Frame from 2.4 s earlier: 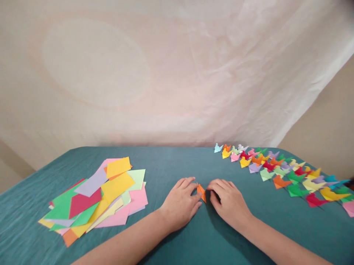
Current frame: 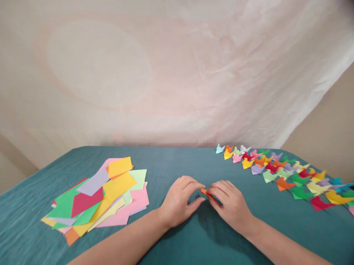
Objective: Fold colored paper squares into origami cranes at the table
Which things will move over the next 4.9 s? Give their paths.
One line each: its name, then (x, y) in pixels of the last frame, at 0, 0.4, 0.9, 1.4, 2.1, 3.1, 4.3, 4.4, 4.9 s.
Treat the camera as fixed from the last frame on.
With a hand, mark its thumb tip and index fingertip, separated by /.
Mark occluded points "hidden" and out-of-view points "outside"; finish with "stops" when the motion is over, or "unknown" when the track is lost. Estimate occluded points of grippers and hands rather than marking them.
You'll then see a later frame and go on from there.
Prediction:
left hand: (202, 199)/(205, 190) (200, 199)/(201, 197) (199, 200)/(199, 201) (200, 203)/(201, 203) (197, 198)/(200, 197) (200, 204)/(206, 197) (201, 207)/(204, 198) stops
right hand: (210, 195)/(207, 196) (206, 197)/(207, 202) (207, 200)/(205, 203) (209, 205)/(205, 204) (206, 196)/(206, 203) (206, 195)/(208, 200) (205, 196)/(208, 199) (206, 195)/(208, 198) (209, 204)/(204, 205)

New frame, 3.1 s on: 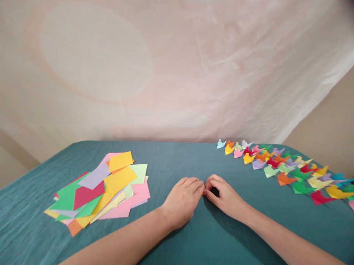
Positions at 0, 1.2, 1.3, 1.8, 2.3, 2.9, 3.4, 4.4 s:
left hand: (200, 198)/(207, 191) (201, 200)/(204, 192) (201, 201)/(204, 192) (201, 202)/(203, 192) (201, 204)/(203, 193) (201, 203)/(202, 193) (201, 203)/(202, 193) (199, 206)/(203, 194)
right hand: (206, 189)/(208, 194) (205, 190)/(208, 193) (206, 189)/(208, 192) (209, 198)/(205, 199) (209, 199)/(209, 201) (215, 199)/(209, 200) (211, 196)/(208, 200) (209, 194)/(205, 193)

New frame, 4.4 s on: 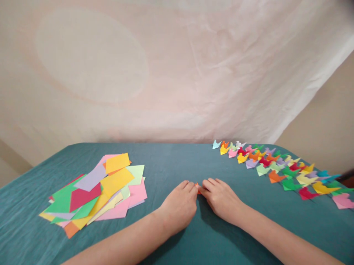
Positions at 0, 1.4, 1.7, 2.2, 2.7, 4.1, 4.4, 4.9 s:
left hand: (195, 205)/(199, 193) (195, 190)/(198, 185) (195, 193)/(197, 186) (191, 191)/(197, 187) (193, 190)/(195, 190) (195, 184)/(197, 186) stops
right hand: (205, 193)/(200, 192) (202, 191)/(202, 193) (201, 191)/(201, 190) (200, 190)/(198, 191) (196, 194)/(196, 190) (198, 182)/(197, 185) stops

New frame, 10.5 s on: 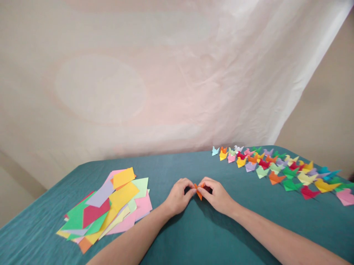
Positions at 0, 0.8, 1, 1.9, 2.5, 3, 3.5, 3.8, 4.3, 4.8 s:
left hand: (196, 190)/(196, 193) (196, 190)/(195, 191) (195, 190)/(195, 191) (195, 191)/(196, 192) (194, 191)/(196, 192) (195, 191)/(196, 193) (196, 195)/(197, 190) (198, 196)/(198, 188) (197, 197)/(198, 186) (187, 192)/(195, 182)
right hand: (199, 188)/(200, 194) (199, 187)/(199, 192) (199, 188)/(198, 191) (199, 192)/(197, 192) (199, 193)/(197, 192) (199, 191)/(199, 193) (199, 191)/(196, 192) (199, 192)/(195, 191) (198, 193)/(196, 193) (207, 193)/(196, 185)

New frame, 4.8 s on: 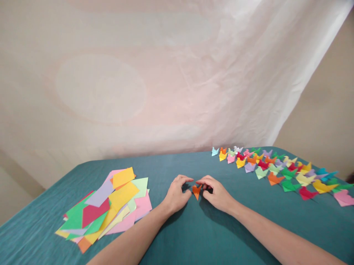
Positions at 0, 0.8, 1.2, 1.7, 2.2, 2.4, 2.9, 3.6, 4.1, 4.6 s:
left hand: (187, 192)/(195, 182) (193, 195)/(195, 189) (196, 194)/(196, 191) (197, 195)/(196, 195) (197, 193)/(197, 193) (198, 195)/(197, 195) (194, 193)/(197, 189) (194, 194)/(195, 186) (191, 194)/(195, 185) (189, 193)/(195, 188)
right hand: (207, 193)/(196, 185) (200, 191)/(194, 185) (200, 188)/(196, 185) (199, 192)/(197, 193) (200, 190)/(198, 189) (200, 191)/(198, 189) (201, 190)/(198, 189) (199, 194)/(196, 187) (198, 196)/(196, 183) (202, 192)/(199, 189)

